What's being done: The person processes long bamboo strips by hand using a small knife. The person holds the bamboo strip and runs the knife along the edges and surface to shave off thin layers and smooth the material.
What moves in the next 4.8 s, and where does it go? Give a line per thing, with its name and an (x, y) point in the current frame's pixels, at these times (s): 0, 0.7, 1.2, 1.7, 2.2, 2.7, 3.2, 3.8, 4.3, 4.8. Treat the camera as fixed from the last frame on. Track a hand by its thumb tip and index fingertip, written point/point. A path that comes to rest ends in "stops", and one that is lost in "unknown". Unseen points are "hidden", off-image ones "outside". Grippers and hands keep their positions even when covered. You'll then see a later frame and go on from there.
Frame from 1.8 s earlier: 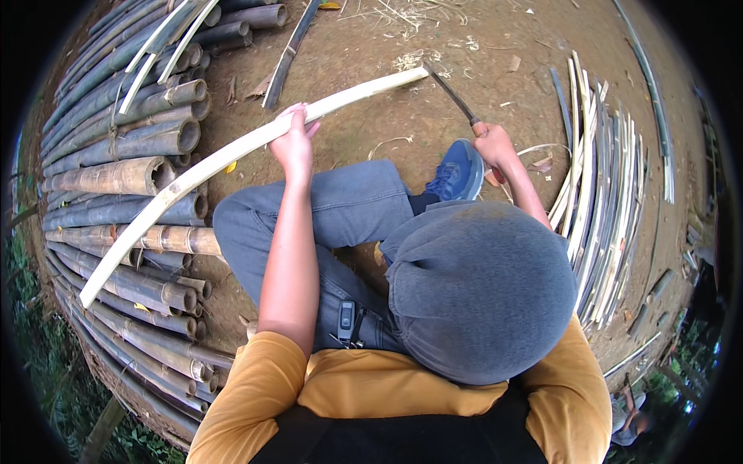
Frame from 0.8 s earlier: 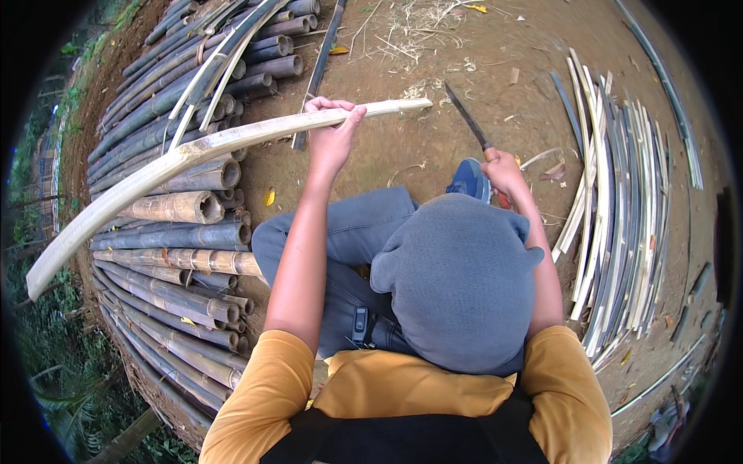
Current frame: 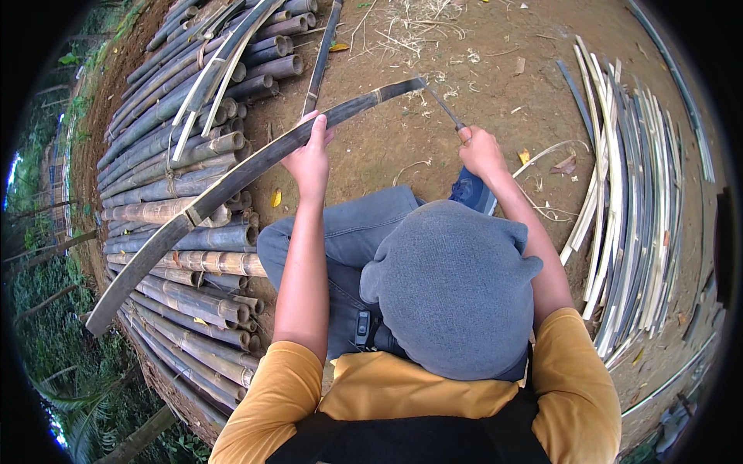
long split bamboo strip: (282, 146) (281, 164) (279, 160) (277, 157) (275, 156) (275, 153) stops
knife with wooden handle: (447, 110) (430, 108) (399, 112) (417, 112) (428, 107) (399, 116) (384, 112) (370, 115) (368, 114) (386, 111)
left hand: (320, 117)/(316, 112) (312, 137)/(309, 134) (309, 134)/(306, 131) (302, 133)/(300, 132) (299, 134)/(297, 133) (299, 132)/(295, 130) (305, 128)/(301, 125) (303, 134)/(299, 132) stops
right hand: (464, 135)/(468, 140) (440, 132)/(445, 134) (429, 137)/(435, 139) (431, 131)/(436, 133) (434, 132)/(440, 134) (420, 147)/(425, 149) (411, 144)/(416, 148) (401, 144)/(405, 145) (400, 147)/(404, 146) (408, 142)/(410, 143)

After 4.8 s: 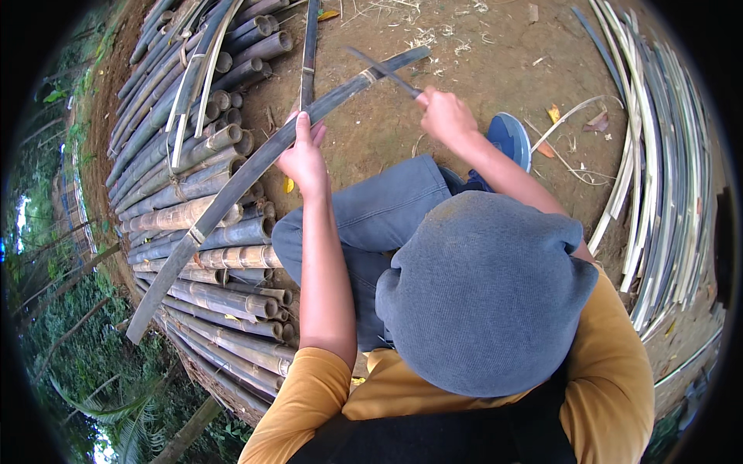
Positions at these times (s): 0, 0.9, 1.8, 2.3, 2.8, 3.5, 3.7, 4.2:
knife with wooden handle: (391, 75) (398, 76) (380, 79) (365, 83) (367, 75) (379, 71) (367, 76) (372, 73)
right hand: (422, 108)/(424, 108) (433, 108)/(437, 108) (428, 114)/(431, 113) (406, 108)/(412, 109) (415, 106)/(417, 106) (420, 100)/(423, 101) (410, 97)/(415, 99) (416, 101)/(418, 102)

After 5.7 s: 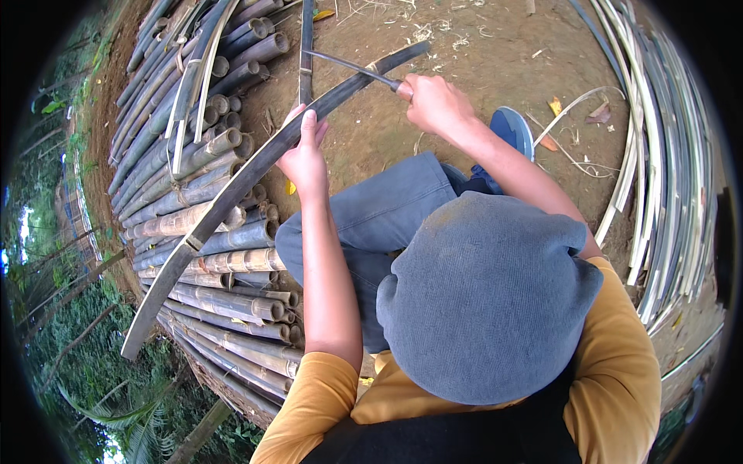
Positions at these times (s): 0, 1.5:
right hand: (415, 97)/(416, 97) (428, 96)/(430, 94)

